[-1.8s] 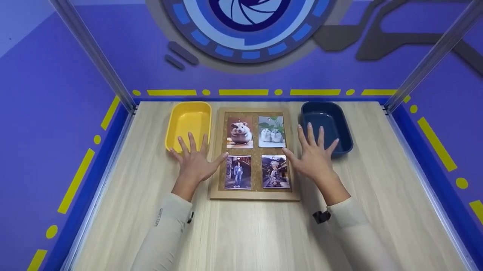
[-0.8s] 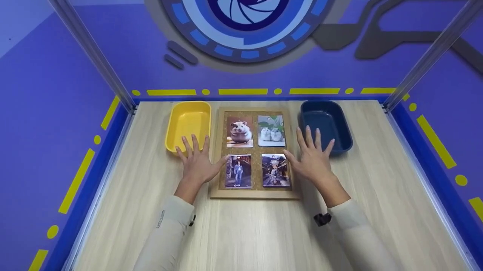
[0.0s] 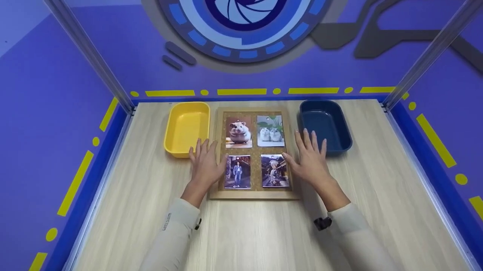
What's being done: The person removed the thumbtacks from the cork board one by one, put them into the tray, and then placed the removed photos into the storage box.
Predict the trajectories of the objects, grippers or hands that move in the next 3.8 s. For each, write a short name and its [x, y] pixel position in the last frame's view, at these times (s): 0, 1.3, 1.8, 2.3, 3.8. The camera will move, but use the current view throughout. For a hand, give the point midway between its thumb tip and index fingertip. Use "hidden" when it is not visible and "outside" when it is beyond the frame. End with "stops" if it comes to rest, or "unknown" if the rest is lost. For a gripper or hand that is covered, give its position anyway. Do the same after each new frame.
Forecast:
left hand: [225, 150] [258, 163] [269, 168] stops

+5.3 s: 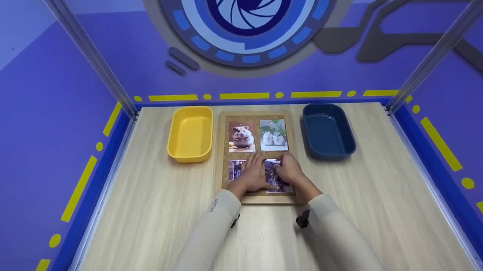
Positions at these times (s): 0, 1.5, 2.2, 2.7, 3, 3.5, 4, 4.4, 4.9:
small white thumbtack: [278, 160] hidden hidden hidden [277, 161] [277, 161] [278, 161] [278, 160] [286, 152]
right hand: [279, 166] [280, 165] [280, 166] [279, 166] [278, 166] [279, 165] [280, 165] [280, 165] [288, 156]

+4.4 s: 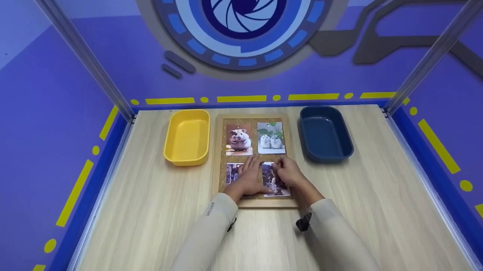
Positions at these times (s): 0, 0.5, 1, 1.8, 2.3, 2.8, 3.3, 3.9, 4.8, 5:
small white thumbtack: [275, 163] [283, 155] [306, 139] hidden hidden hidden hidden [318, 152] stops
right hand: [277, 168] [285, 159] [310, 143] [326, 144] [326, 150] [320, 137] [308, 149] [293, 174] [282, 184] [282, 185]

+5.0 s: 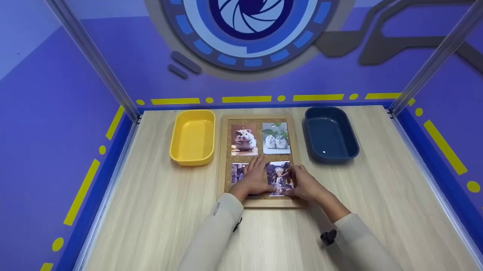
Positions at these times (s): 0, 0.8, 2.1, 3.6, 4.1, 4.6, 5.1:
yellow plastic storage box: [192, 137] [192, 137] [193, 140] [197, 156] stops
left hand: [275, 176] [253, 159] [178, 156] [184, 173] stops

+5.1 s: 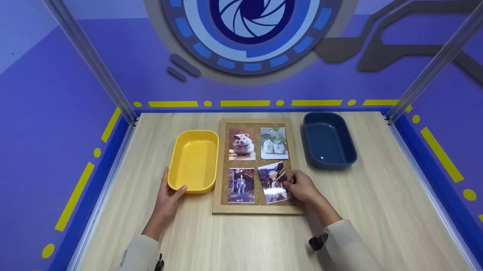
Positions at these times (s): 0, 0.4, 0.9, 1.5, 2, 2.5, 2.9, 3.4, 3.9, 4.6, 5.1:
photo of a woman in ornate costume and headdress: [274, 183] [274, 183] [275, 183] [275, 181] [280, 181] [272, 175] [256, 167] [230, 162] [211, 161] [202, 173] [202, 171]
right hand: [289, 186] [290, 186] [289, 186] [290, 185] [294, 181] [286, 173] [269, 168] [242, 164] [222, 165] [218, 171] [230, 173]

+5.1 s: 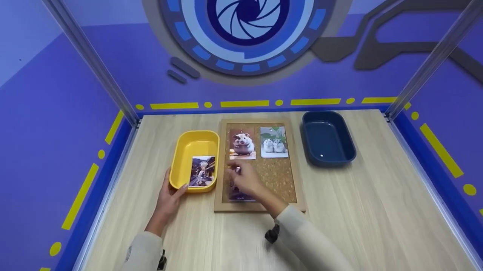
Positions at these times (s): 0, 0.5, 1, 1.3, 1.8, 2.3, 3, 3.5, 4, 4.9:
left hand: [181, 177] [181, 178] [181, 177] [181, 177] [179, 175] [189, 173] [246, 191] [242, 185] [242, 185] unknown
right hand: [230, 171] [262, 174] [276, 182] [276, 184] [275, 185] [271, 185] [254, 179] [246, 177] stops

